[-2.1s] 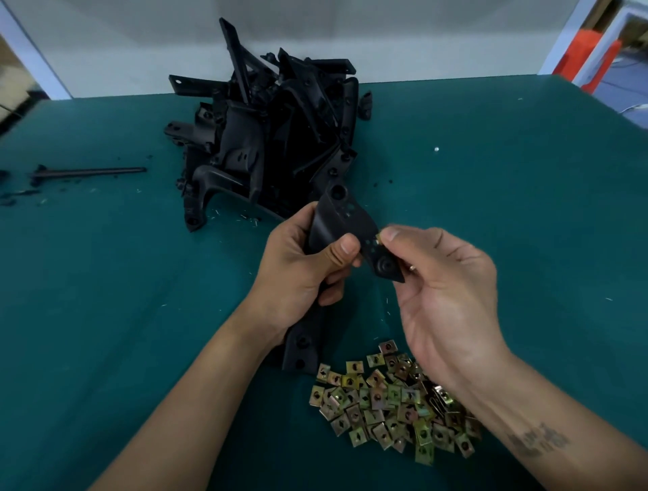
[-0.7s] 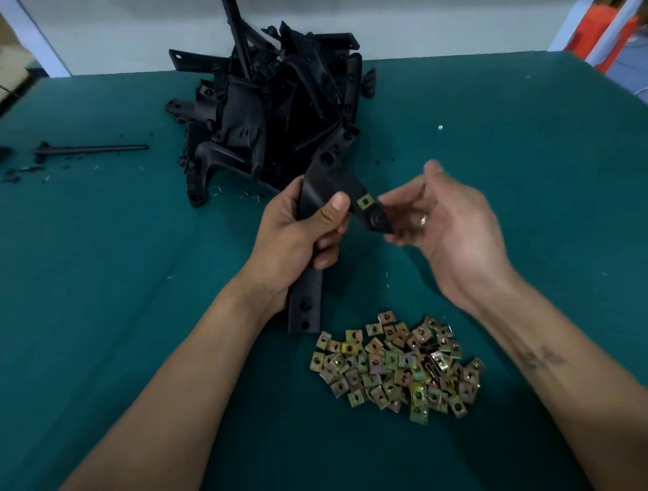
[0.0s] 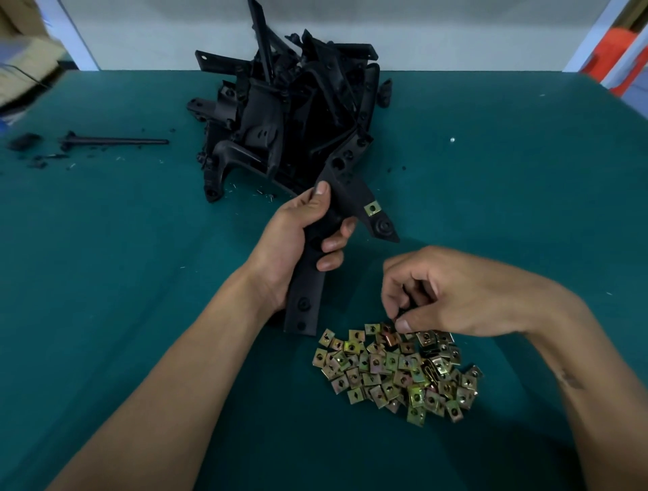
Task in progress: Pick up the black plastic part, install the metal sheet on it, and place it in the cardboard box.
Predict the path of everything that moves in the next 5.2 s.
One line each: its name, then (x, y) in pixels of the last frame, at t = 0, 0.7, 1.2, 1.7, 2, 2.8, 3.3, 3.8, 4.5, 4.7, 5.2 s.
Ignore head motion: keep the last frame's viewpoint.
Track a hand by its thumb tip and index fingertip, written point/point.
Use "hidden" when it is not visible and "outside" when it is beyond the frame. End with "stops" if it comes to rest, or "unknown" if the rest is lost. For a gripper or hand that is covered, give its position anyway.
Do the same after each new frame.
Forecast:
black plastic bracket: (320, 228) (330, 239) (334, 245) (340, 247) (344, 248) (340, 251) (343, 252) (333, 239) (346, 248) (346, 240) (340, 243)
brass metal clip: (373, 209) (388, 226) (396, 242) (399, 246) (400, 249) (393, 255) (402, 249) (387, 217) (395, 227) (392, 217) (390, 216)
brass metal clip: (391, 326) (440, 221) (396, 196) (395, 204) (394, 204) (378, 212) (387, 210) (363, 184) (366, 193) (364, 184) (362, 185)
left hand: (332, 185)/(339, 200) (353, 196)/(357, 219) (371, 216)/(374, 232) (377, 222)/(377, 237) (375, 222)/(374, 238) (372, 231)/(378, 248) (372, 234)/(369, 247) (355, 201)/(349, 227) (367, 210)/(362, 239) (366, 203)/(358, 230) (364, 203)/(357, 229)
right hand: (390, 328)/(394, 322) (445, 215)/(435, 206) (409, 199)/(414, 187) (406, 206)/(408, 200) (402, 206)/(392, 212) (340, 271)/(362, 211) (367, 225)/(383, 232) (368, 223)/(396, 248) (382, 229)/(413, 247) (374, 222)/(404, 241) (383, 220)/(404, 233)

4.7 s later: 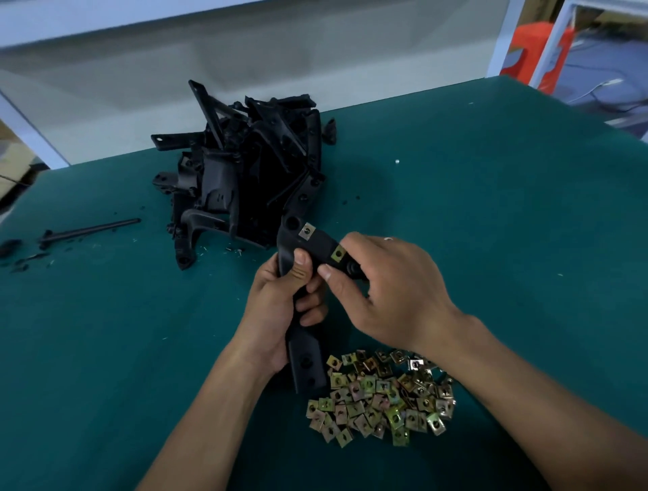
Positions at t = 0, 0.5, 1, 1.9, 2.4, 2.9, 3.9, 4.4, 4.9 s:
black plastic bracket: (302, 283) (297, 287) (305, 250) outside hidden hidden hidden hidden hidden
black plastic bracket: hidden hidden hidden hidden hidden hidden (307, 241) (296, 291) (290, 297)
brass metal clip: (338, 254) (337, 253) (319, 185) hidden hidden hidden hidden hidden hidden
brass metal clip: (307, 231) (306, 231) (273, 177) hidden hidden hidden hidden hidden hidden
left hand: (311, 247)/(311, 272) (311, 247)/(311, 271) (254, 201)/(324, 202) outside unknown
right hand: (323, 262)/(354, 272) (330, 258)/(355, 265) (308, 280)/(329, 298) outside unknown

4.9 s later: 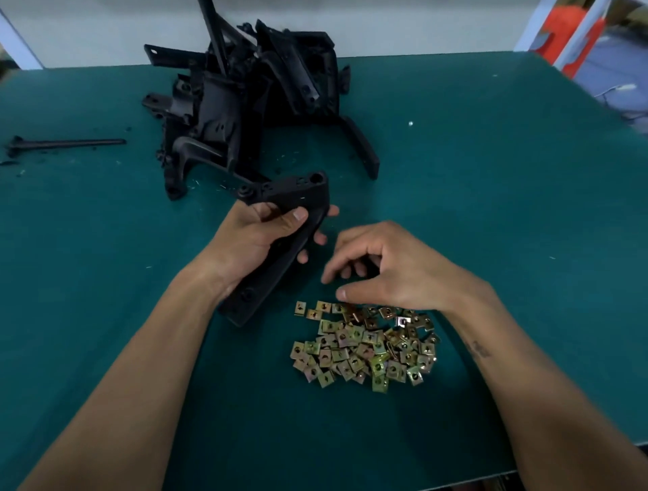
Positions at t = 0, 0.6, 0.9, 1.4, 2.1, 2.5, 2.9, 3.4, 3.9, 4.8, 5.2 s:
black plastic bracket: (286, 243) (287, 247) (285, 248) (309, 257) (299, 218) (295, 224) (292, 219) (296, 222) stops
brass metal clip: (323, 306) (319, 297) (320, 271) (355, 196) (339, 212) (344, 201) (350, 197) (341, 207) (354, 197) (344, 204) (340, 205)
left hand: (304, 213)/(320, 211) (311, 207)/(324, 201) (311, 211)/(328, 203) (339, 228)/(346, 240) (318, 212)/(287, 222) (326, 216)/(286, 238) (317, 211)/(289, 224) (325, 218)/(300, 227) (327, 221)/(299, 233) (316, 216)/(303, 224) (316, 215)/(302, 221)
right hand: (336, 295)/(326, 284) (318, 301)/(318, 294) (321, 275)/(321, 272) (350, 199)/(342, 196) (347, 212)/(333, 207) (346, 206)/(343, 194) (352, 206)/(356, 199) (344, 209)/(340, 186) (358, 203)/(349, 177) (344, 214)/(342, 189) (341, 211)/(341, 198)

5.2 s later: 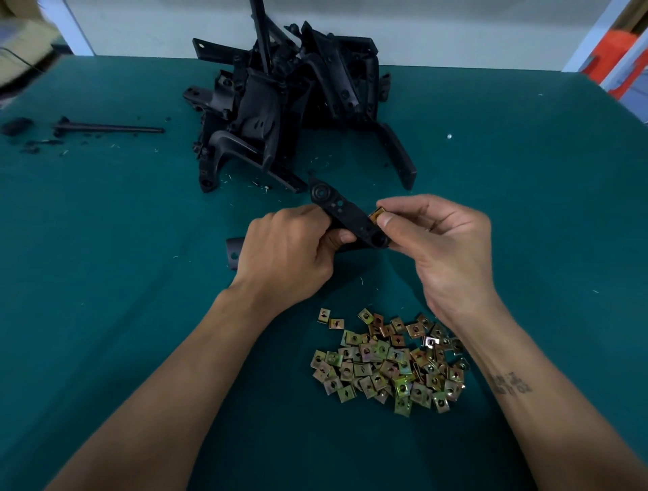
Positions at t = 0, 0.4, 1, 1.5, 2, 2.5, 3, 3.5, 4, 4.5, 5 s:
black plastic bracket: (332, 228) (332, 228) (332, 228) (328, 224) (314, 211) (303, 203) (319, 210) (352, 237) (358, 241) (360, 244) (367, 250)
brass metal clip: (377, 214) (377, 215) (375, 224) (367, 222) (351, 201) (338, 195) (354, 206) (389, 244) (395, 251) (396, 255) (399, 264)
brass metal clip: (324, 316) (324, 316) (324, 316) (324, 316) (324, 316) (320, 310) (326, 270) (410, 196) (379, 215) (382, 218) (384, 232)
left hand: (350, 221)/(332, 226) (350, 221)/(331, 228) (348, 221)/(327, 230) (341, 220)/(333, 223) (334, 201)/(311, 218) (321, 200)/(299, 222) (337, 211)/(307, 230) (365, 239)/(339, 246) (372, 244)/(343, 249) (375, 244)/(351, 246) (371, 251)/(352, 246)
right hand: (377, 219)/(380, 206) (375, 221)/(384, 212) (386, 219)/(380, 225) (378, 243)/(372, 229) (393, 239)/(383, 209) (305, 315)/(311, 306) (324, 276)/(317, 264) (406, 205)/(407, 187) (384, 214)/(389, 200) (383, 214)/(394, 202) (382, 218)/(402, 209)

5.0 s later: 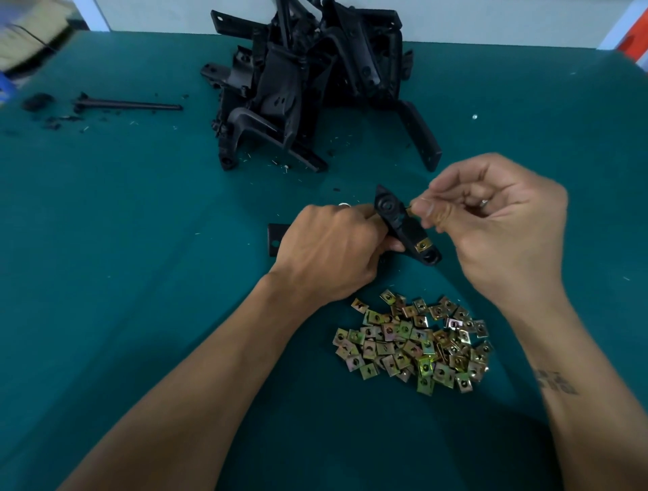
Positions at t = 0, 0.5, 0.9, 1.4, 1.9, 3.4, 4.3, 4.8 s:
black plastic bracket: (390, 231) (390, 232) (390, 234) (387, 227) (387, 229) (367, 213) (560, 108) outside
brass metal clip: (423, 245) (423, 245) (425, 248) hidden hidden (397, 210) (593, 56) outside
brass metal clip: (411, 212) (409, 211) (408, 214) (398, 200) (392, 206) (365, 186) (515, 54) outside
left hand: (394, 232)/(374, 227) (390, 231)/(370, 232) (381, 233)/(364, 242) (376, 223)/(360, 236) (370, 227)/(357, 239) (359, 208)/(344, 224) unknown
right hand: (410, 197)/(433, 186) (404, 195)/(428, 188) (406, 196)/(426, 191) (408, 207)/(410, 195) (404, 218)/(410, 203) (391, 213)/(411, 209) (492, 205)/(485, 189) outside

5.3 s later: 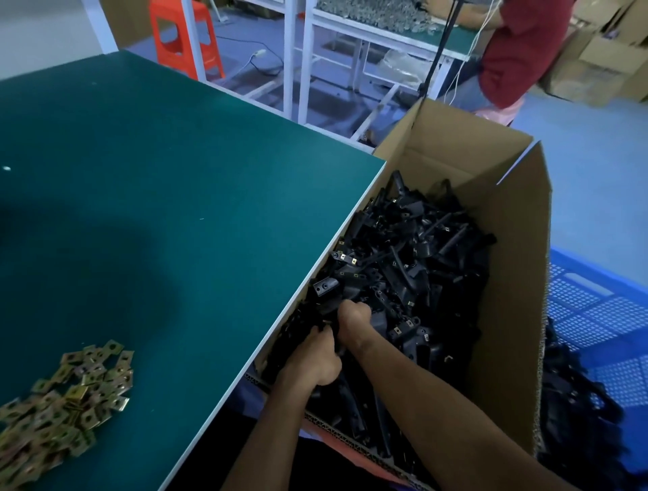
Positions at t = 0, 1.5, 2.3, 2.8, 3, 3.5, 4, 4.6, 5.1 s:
left hand: (334, 353)/(329, 327) outside outside outside outside outside outside outside outside
right hand: (343, 312)/(339, 307) (83, 255)/(72, 256) outside outside outside outside outside outside outside

